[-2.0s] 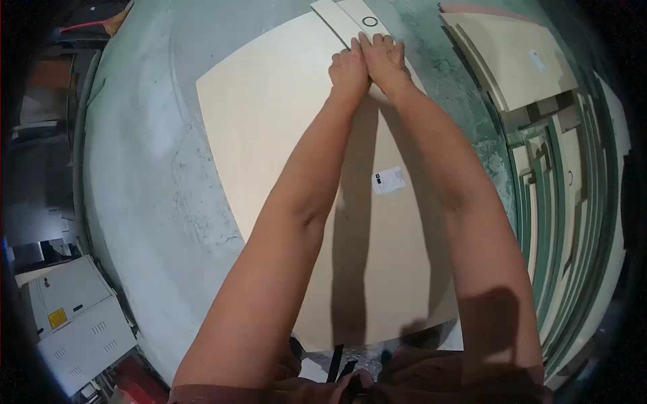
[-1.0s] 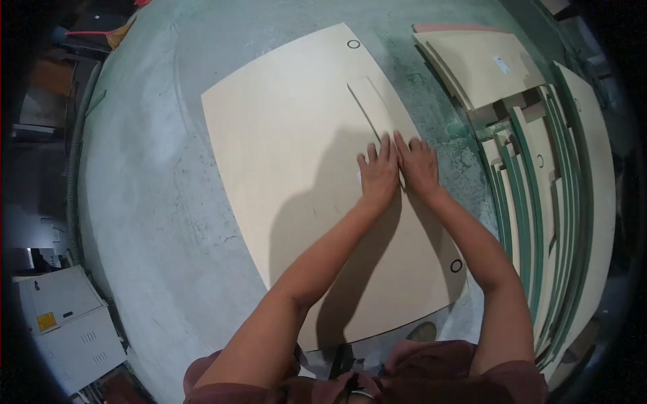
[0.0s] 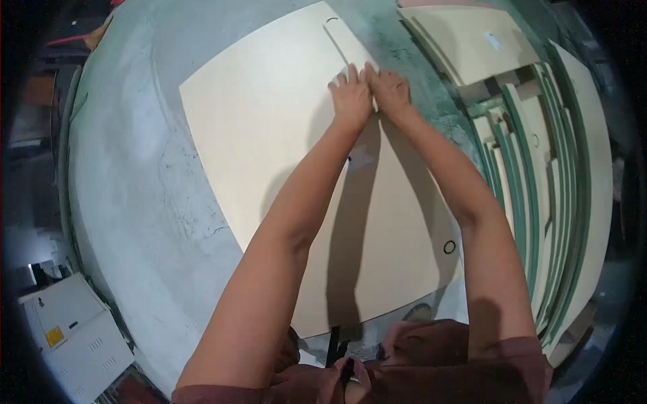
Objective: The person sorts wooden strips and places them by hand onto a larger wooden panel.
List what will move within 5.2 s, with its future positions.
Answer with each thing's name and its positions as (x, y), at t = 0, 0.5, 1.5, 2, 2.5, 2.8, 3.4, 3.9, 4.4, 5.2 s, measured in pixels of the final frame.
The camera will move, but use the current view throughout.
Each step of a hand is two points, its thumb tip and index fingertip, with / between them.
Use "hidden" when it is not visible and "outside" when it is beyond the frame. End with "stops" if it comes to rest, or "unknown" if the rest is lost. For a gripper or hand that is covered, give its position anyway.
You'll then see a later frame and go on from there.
short wooden strip with green edge: (362, 63) (397, 179) (402, 205) (404, 206) (403, 206) (403, 207) (403, 206) (411, 210) (435, 267) (434, 164)
left hand: (366, 89)/(364, 67) (391, 220)/(398, 198) (400, 243)/(402, 224) (401, 246)/(403, 226) (400, 246)/(404, 226) (400, 246)/(403, 226) (399, 246)/(403, 226) (403, 240)/(389, 216) (429, 295)/(418, 271) (440, 196)/(429, 165)
right hand: (376, 82)/(370, 65) (403, 210)/(405, 185) outside outside outside outside unknown

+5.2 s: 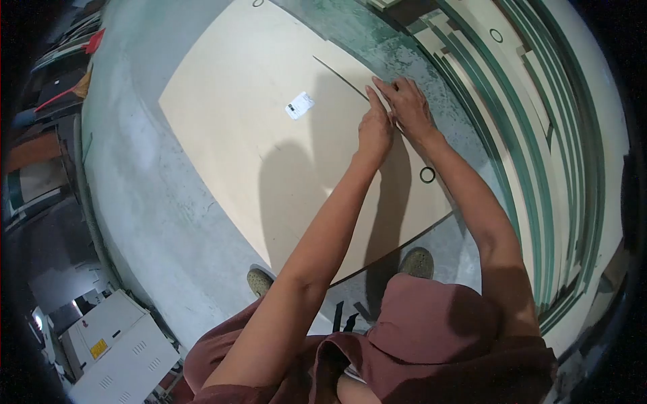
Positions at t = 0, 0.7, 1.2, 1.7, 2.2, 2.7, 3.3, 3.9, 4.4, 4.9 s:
short wooden strip with green edge: (370, 87) (340, 97) (289, 32) (273, 46) (259, 5) (309, 45) (357, 218) (280, 95) (233, 20) (241, 47)
left hand: (391, 118)/(365, 89) (357, 129)/(335, 102) (301, 48)/(289, 35) (281, 68)/(272, 50) (261, 18)/(255, 8) (317, 66)/(309, 47) (358, 263)/(362, 232) (304, 130)/(283, 100) (239, 30)/(235, 19) (246, 58)/(243, 51)
right hand: (388, 102)/(375, 82) (358, 122)/(348, 99) (308, 47)/(299, 29) (288, 59)/(277, 42) (269, 12)/(259, 2) (328, 60)/(318, 46) (378, 240)/(361, 217) (306, 118)/(288, 97) (241, 33)/(236, 19) (254, 62)/(248, 45)

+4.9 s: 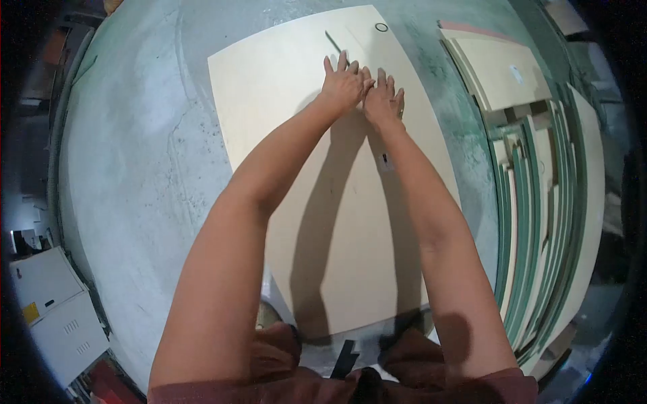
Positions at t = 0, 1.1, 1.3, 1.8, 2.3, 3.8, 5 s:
short wooden strip with green edge: (363, 66) (348, 143) (326, 68) (339, 44) (369, 232) (308, 62) (294, 163)
left hand: (366, 81)/(360, 71) (345, 178)/(344, 143) (326, 91)/(325, 71) (333, 53)/(339, 42) (358, 263)/(367, 233) (304, 75)/(313, 62) (296, 183)/(285, 155)
right hand: (368, 89)/(368, 68) (354, 179)/(352, 156) (332, 94)/(329, 75) (339, 58)/(344, 55) (369, 267)/(374, 245) (312, 83)/(318, 73) (300, 189)/(299, 165)

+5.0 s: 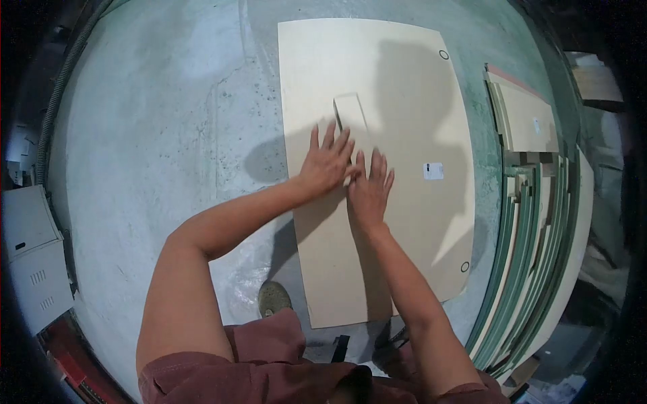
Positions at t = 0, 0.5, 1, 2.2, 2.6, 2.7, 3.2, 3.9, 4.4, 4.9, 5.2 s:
short wooden strip with green edge: (358, 149) (360, 41) (365, 111) (339, 227) (337, 125) (332, 97) (338, 44) (346, 269) (322, 290) (313, 188) (302, 109)
left hand: (355, 169)/(351, 140) (360, 48)/(353, 38) (366, 118)/(360, 102) (318, 245)/(339, 212) (333, 139)/(331, 106) (334, 112)/(327, 85) (334, 54)/(340, 42) (320, 287)/(342, 261) (298, 309)/(317, 286) (300, 206)/(304, 177) (295, 112)/(292, 90)
right hand: (355, 176)/(362, 153) (353, 57)/(364, 43) (364, 129)/(369, 110) (338, 246)/(342, 227) (332, 144)/(337, 120) (326, 109)/(334, 89) (339, 59)/(344, 45) (342, 294)/(349, 272) (317, 309)/(321, 293) (306, 215)/(309, 191) (294, 127)/(301, 103)

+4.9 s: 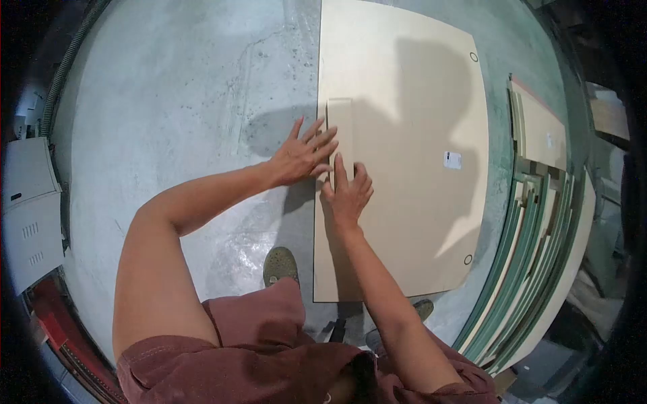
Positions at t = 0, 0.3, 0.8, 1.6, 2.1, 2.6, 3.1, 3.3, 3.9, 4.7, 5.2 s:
short wooden strip with green edge: (342, 155) (341, 78) (359, 23) (407, 148) (402, 152) (418, 181) (450, 282) (455, 274) (482, 209) (444, 252) (468, 166)
left hand: (327, 170)/(334, 143) (334, 79)/(334, 59) (354, 21)/(358, 12) (408, 157)/(395, 139) (394, 159)/(393, 148) (409, 175)/(418, 161) (448, 289)/(454, 270) (448, 278)/(457, 261) (478, 214)/(487, 196) (439, 257)/(446, 236) (468, 160)/(468, 137)
right hand: (330, 181)/(339, 156) (331, 94)/(341, 72) (343, 28)/(357, 21) (406, 171)/(404, 145) (403, 173)/(403, 158) (422, 198)/(428, 167) (435, 299)/(456, 283) (441, 290)/(459, 276) (469, 225)/(486, 209) (423, 282)/(446, 267) (456, 188)/(473, 170)

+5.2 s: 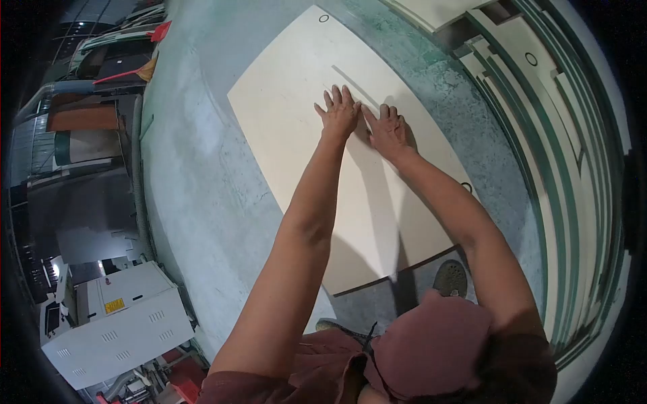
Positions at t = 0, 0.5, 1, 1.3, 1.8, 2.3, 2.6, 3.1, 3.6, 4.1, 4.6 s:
short wooden strip with green edge: (364, 108) (367, 232) (330, 118) (343, 177) (339, 208) (319, 159) (316, 161) (294, 174) (247, 269) (187, 180) (168, 126)
left hand: (359, 104)/(343, 87) (367, 230)/(349, 213) (326, 110)/(311, 96) (339, 174)/(322, 157) (338, 207)/(319, 191) (316, 160)/(300, 146) (316, 174)/(302, 157) (240, 269)/(232, 256) (163, 314)/(167, 301) (134, 261)/(140, 266) (113, 110)/(116, 114)
right hand: (371, 134)/(366, 106) (380, 261)/(370, 236) (338, 143)/(329, 116) (354, 210)/(345, 181) (357, 232)/(343, 211) (334, 182)/(320, 159) (341, 187)/(320, 160) (310, 204)/(293, 173) (239, 293)/(259, 254) (172, 194)/(201, 173) (159, 126)/(176, 126)

